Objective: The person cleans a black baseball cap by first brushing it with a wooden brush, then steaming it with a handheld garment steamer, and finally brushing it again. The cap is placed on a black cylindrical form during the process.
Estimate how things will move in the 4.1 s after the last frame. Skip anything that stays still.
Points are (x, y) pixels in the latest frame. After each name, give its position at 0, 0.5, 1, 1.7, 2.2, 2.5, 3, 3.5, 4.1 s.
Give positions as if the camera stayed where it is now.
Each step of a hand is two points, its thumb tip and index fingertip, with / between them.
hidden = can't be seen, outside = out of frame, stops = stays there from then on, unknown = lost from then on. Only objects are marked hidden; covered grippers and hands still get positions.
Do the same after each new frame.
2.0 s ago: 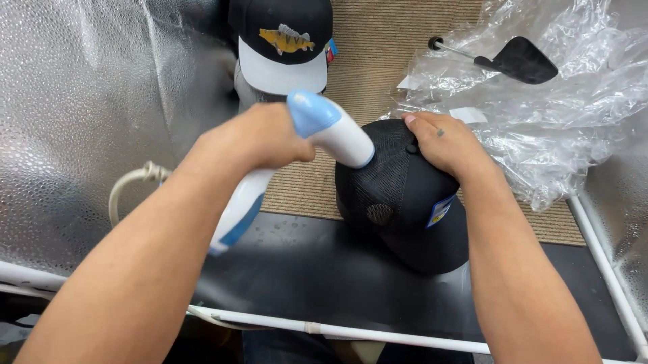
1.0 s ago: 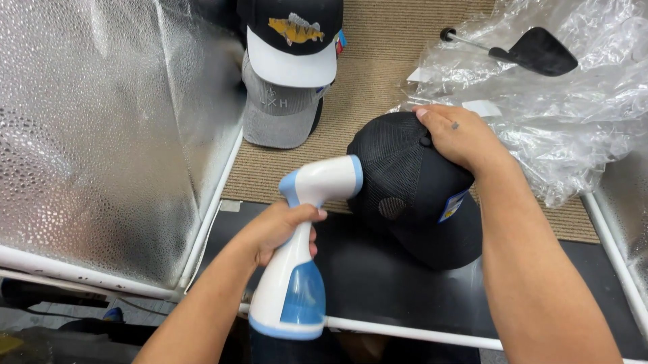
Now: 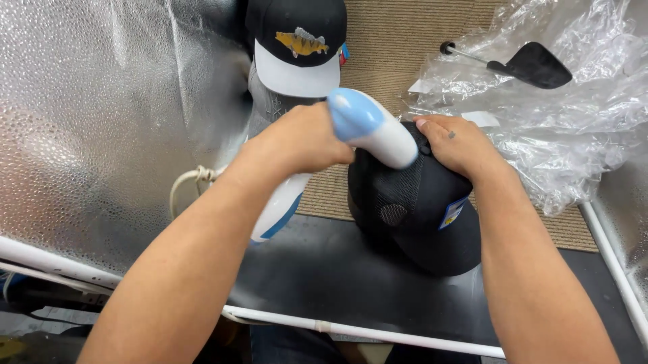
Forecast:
white and blue handheld garment steamer: (319, 157) (297, 212) (321, 231) (333, 202) (335, 173) (311, 170) (313, 161) (358, 157) (379, 169)
black baseball cap with blue patch: (415, 198) (422, 198) (428, 199) (420, 203) (402, 206) (402, 209) (410, 210) (399, 222) (397, 224)
left hand: (351, 159)/(336, 127) (336, 214)/(307, 188) (348, 240)/(315, 219) (358, 193)/(329, 172) (359, 161)/(325, 133) (356, 186)/(326, 140) (363, 176)/(374, 139) (399, 173)/(398, 160) (427, 186)/(419, 139)
right hand: (423, 123)/(415, 120) (426, 121)/(417, 118) (427, 122)/(419, 118) (476, 155)/(455, 173) (468, 198)/(470, 200) (453, 122)/(443, 119) (433, 122)/(414, 117) (430, 120)/(413, 116) (433, 117)/(419, 113)

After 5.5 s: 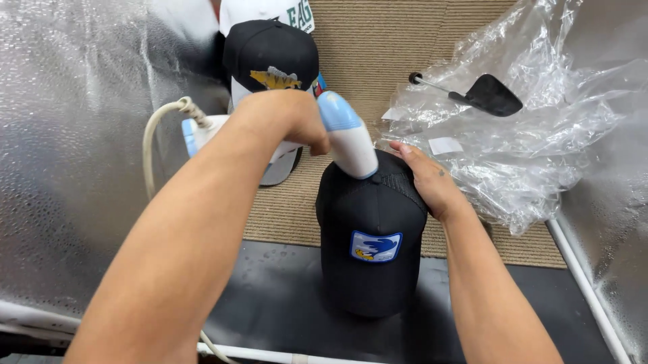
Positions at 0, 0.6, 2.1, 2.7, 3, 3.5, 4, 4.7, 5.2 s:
white and blue handheld garment steamer: (289, 133) (302, 125) (214, 159) stops
wooden bristle brush: hidden hidden hidden (476, 256) (451, 257) (446, 216) (357, 175) (371, 134) (361, 161)
left hand: (316, 157)/(306, 131) (336, 145)/(323, 132) (233, 164)/(208, 167) (337, 255)/(299, 236) (320, 255)/(313, 248) (327, 258)/(319, 244) (326, 260)/(317, 244) (325, 257)/(315, 244) (319, 256)/(309, 239)
right hand: (403, 143)/(390, 143) (411, 140)/(389, 143) (395, 146)/(384, 151) (460, 252)/(493, 230) (457, 288)/(472, 235) (454, 202)/(468, 191) (374, 196)/(362, 173) (379, 134)/(376, 128) (387, 157)/(380, 163)

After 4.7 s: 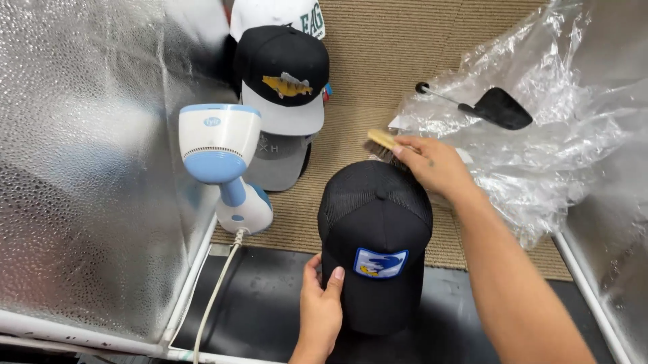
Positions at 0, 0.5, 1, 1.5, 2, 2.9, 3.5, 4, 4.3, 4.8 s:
black baseball cap with blue patch: (375, 246) (375, 250) (356, 239) (356, 235) (362, 236) (353, 240) (365, 238) (387, 242) (392, 250) (400, 249)
wooden bristle brush: (390, 148) (380, 174) (368, 206) (407, 233) (428, 263) (390, 193) (399, 158) (431, 146) (400, 213) (414, 199)
left hand: (338, 269)/(326, 255) (331, 267)/(320, 249) (317, 213)/(317, 213) (315, 214)/(323, 215) (316, 216)/(317, 214) (318, 216)/(316, 214) (315, 220)/(315, 218) (344, 266)/(348, 266) (339, 274)/(306, 251) (421, 230)/(406, 204)
right hand: (398, 148)/(393, 141) (404, 171)/(394, 176) (448, 203)/(449, 191) (405, 270)/(426, 238) (423, 272)/(453, 252) (400, 216)/(402, 184) (404, 160)/(403, 161) (448, 149)/(446, 144) (414, 235)/(419, 210) (433, 189)/(424, 175)

